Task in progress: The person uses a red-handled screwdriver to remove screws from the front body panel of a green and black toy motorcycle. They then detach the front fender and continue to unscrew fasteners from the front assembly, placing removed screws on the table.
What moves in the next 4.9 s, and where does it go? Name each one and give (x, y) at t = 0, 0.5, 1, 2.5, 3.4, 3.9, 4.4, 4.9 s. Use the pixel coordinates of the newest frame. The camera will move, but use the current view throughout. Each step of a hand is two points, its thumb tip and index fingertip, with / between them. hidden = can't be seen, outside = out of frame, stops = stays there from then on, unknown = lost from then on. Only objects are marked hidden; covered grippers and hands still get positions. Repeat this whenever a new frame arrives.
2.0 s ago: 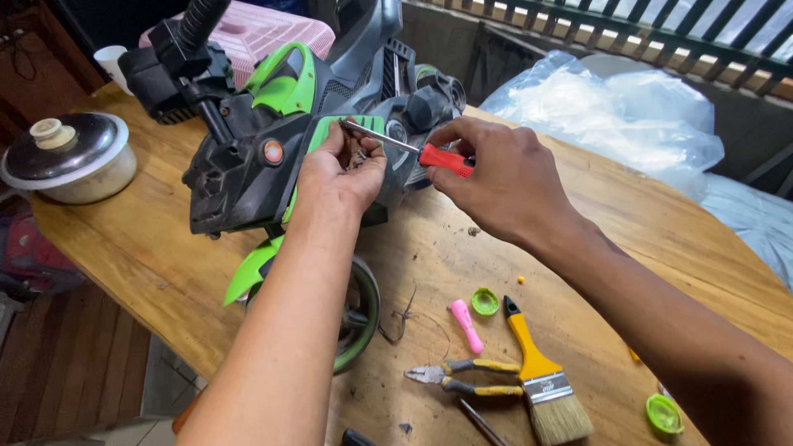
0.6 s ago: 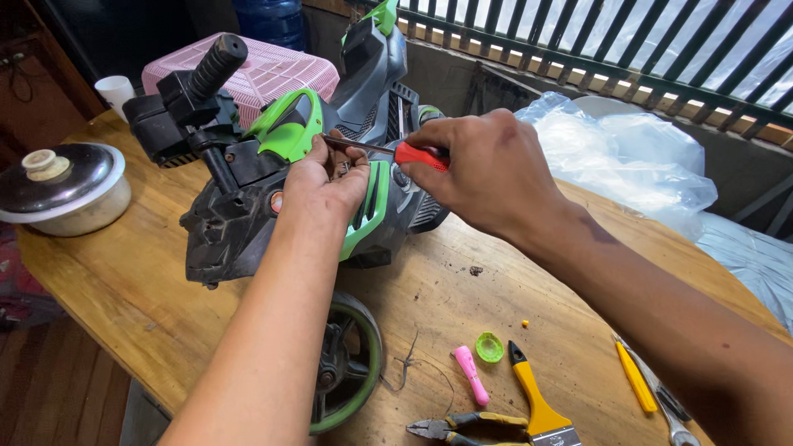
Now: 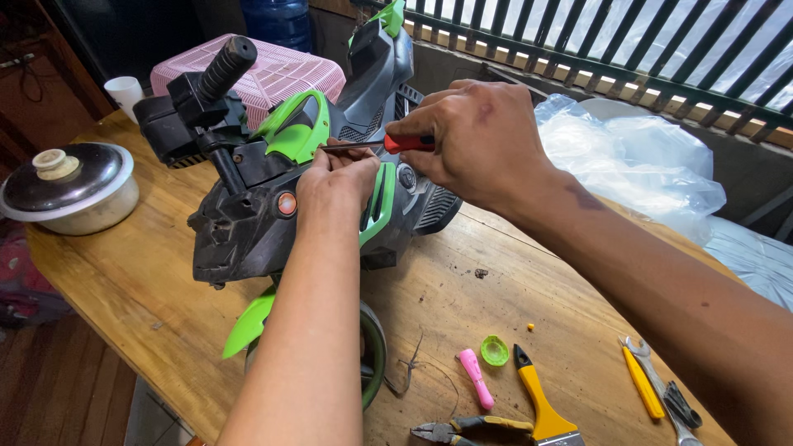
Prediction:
red-handled screwdriver: (390, 144) (434, 154) (415, 157) (399, 153) (389, 140) (388, 139) (391, 146) (387, 137)
left hand: (320, 151)/(321, 144) (334, 118)/(336, 127) (317, 112)/(324, 119) (314, 145)/(319, 133) stops
right hand: (403, 158)/(392, 126) (437, 171)/(445, 142) (421, 173)/(429, 147) (405, 162)/(407, 140) (391, 149)/(393, 124) (394, 149)/(390, 127) (397, 154)/(402, 134) (393, 145)/(393, 121)

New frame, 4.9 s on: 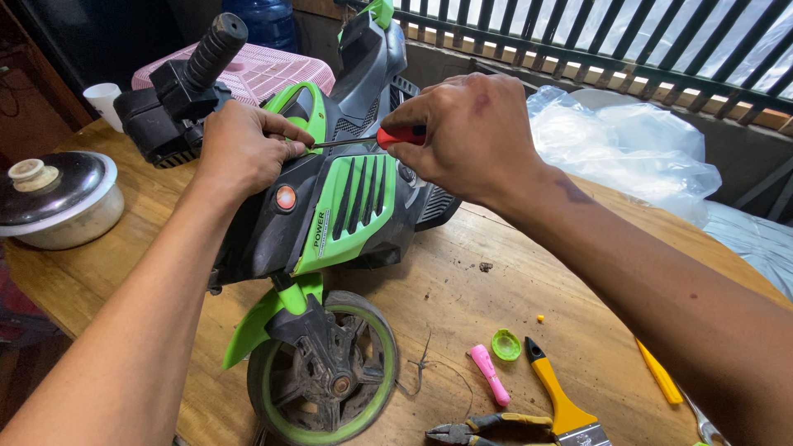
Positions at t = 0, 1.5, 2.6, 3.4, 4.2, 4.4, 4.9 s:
red-handled screwdriver: (384, 138) (393, 134) (389, 134) (393, 132) (392, 142) (391, 143) (368, 145)
right hand: (390, 146)/(390, 120) (408, 145)/(443, 131) (414, 154)/(418, 114) (420, 149)/(416, 108) (413, 157)/(412, 118) (411, 159)/(422, 128) (371, 152)/(405, 140)

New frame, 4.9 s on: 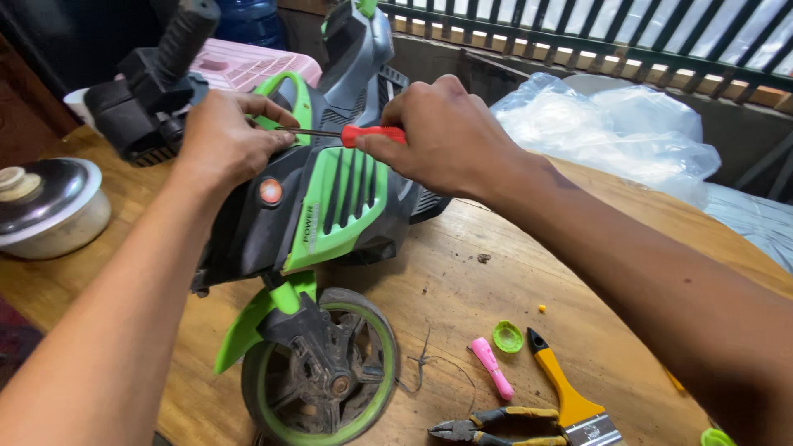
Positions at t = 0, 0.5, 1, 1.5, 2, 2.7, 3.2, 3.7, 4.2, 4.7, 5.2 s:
red-handled screwdriver: (351, 136) (353, 133) (393, 137) (415, 154) (432, 144) (456, 147) (456, 132) (404, 129) (375, 126) (427, 114) (418, 134)
left hand: (292, 141)/(289, 126) (294, 139)/(288, 127) (265, 98)/(253, 108) (327, 125)/(338, 129) (320, 90)/(332, 83) (322, 88)/(332, 88) (327, 68)/(336, 80) (298, 116)/(301, 101) (269, 132)/(286, 119) (273, 76)/(289, 71) (324, 150)/(349, 122)
right hand: (353, 143)/(389, 131) (367, 137)/(396, 134) (407, 147)/(420, 147) (419, 160)/(428, 161) (434, 161)/(439, 154) (457, 174)/(465, 139) (460, 156)/(469, 127) (407, 146)/(420, 119) (380, 134)/(390, 110) (415, 133)/(440, 132) (391, 152)/(389, 157)

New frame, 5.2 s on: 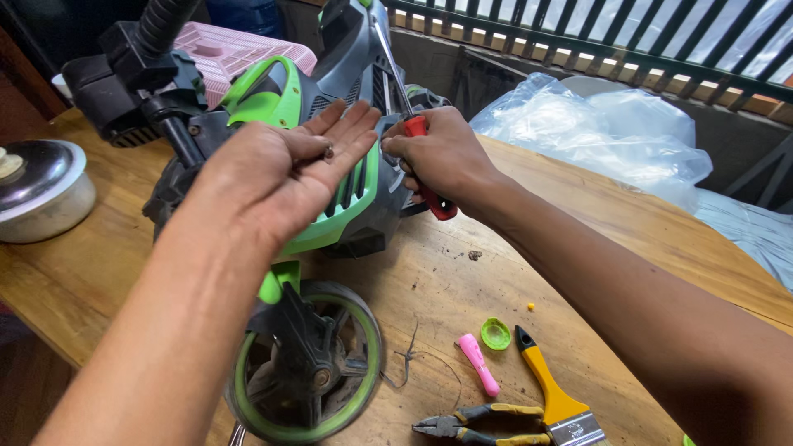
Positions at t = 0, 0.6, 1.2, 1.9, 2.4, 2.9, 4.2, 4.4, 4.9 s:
red-handled screwdriver: (414, 125) (365, 114) (374, 107) (446, 252) (435, 312) (445, 345) (422, 242) (415, 197) (371, 137)
small metal screw: (328, 152) (346, 208) (342, 256) (397, 305) (379, 342) hidden hidden hidden (433, 396)
left hand: (319, 138)/(344, 111) (336, 177)/(365, 173) (345, 233)/(364, 224) (378, 283)/(400, 273) (367, 315)/(388, 316) (403, 350)/(404, 352) (384, 246)/(383, 236) (365, 196)/(366, 189) (316, 140)/(310, 132)
right hand: (387, 143)/(385, 148) (335, 123)/(362, 132) (345, 115)/(357, 121) (414, 257)/(419, 257) (409, 329)/(411, 316) (425, 362)/(427, 360) (394, 244)/(390, 245) (379, 194)/(372, 206) (327, 137)/(327, 146)

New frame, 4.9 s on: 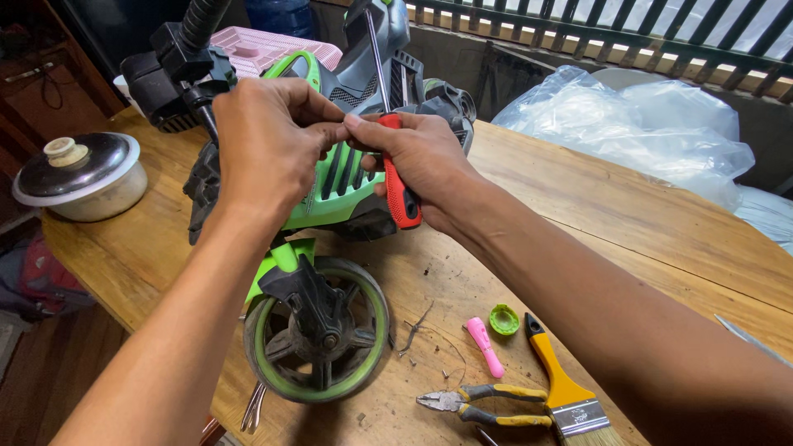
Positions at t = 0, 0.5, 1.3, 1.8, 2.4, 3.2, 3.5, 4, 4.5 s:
red-handled screwdriver: (390, 121) (382, 113) (370, 109) (334, 104) (327, 98) (323, 94) (321, 93) (321, 93) (329, 94)
left hand: (340, 123)/(336, 116) (335, 145)/(274, 93) (316, 179)/(273, 118) (319, 176)/(273, 114) (317, 172)/(273, 110) (321, 175)/(278, 115) stops
right hand: (350, 120)/(351, 130) (348, 118)/(345, 134) (341, 121)/(346, 119) (309, 117)/(324, 110) (303, 114)/(320, 110) (302, 112)/(324, 99) (304, 114)/(324, 100) (297, 106)/(328, 97) (300, 108)/(325, 98)

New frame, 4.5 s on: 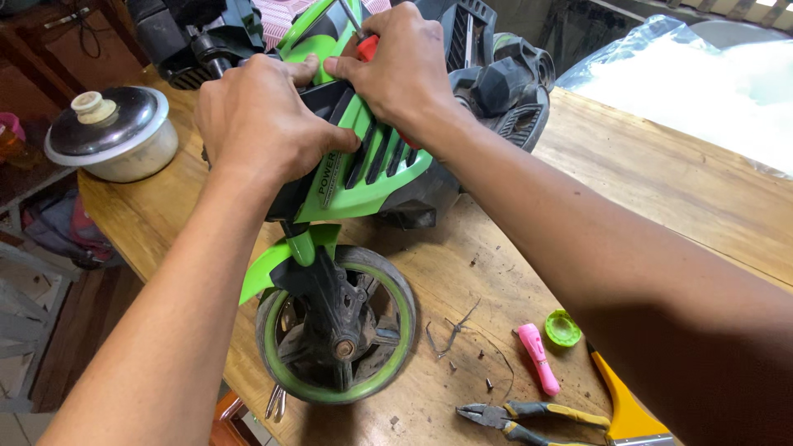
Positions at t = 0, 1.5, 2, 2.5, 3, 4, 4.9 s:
red-handled screwdriver: (368, 47) (364, 52) (433, 93) (452, 88) (438, 75) (438, 75) (430, 47)
right hand: (332, 65)/(363, 53) (322, 58)/(360, 55) (428, 118)/(425, 85) (455, 110)/(453, 70) (448, 98)/(438, 56) (445, 99)/(454, 61) (435, 67)/(455, 28)

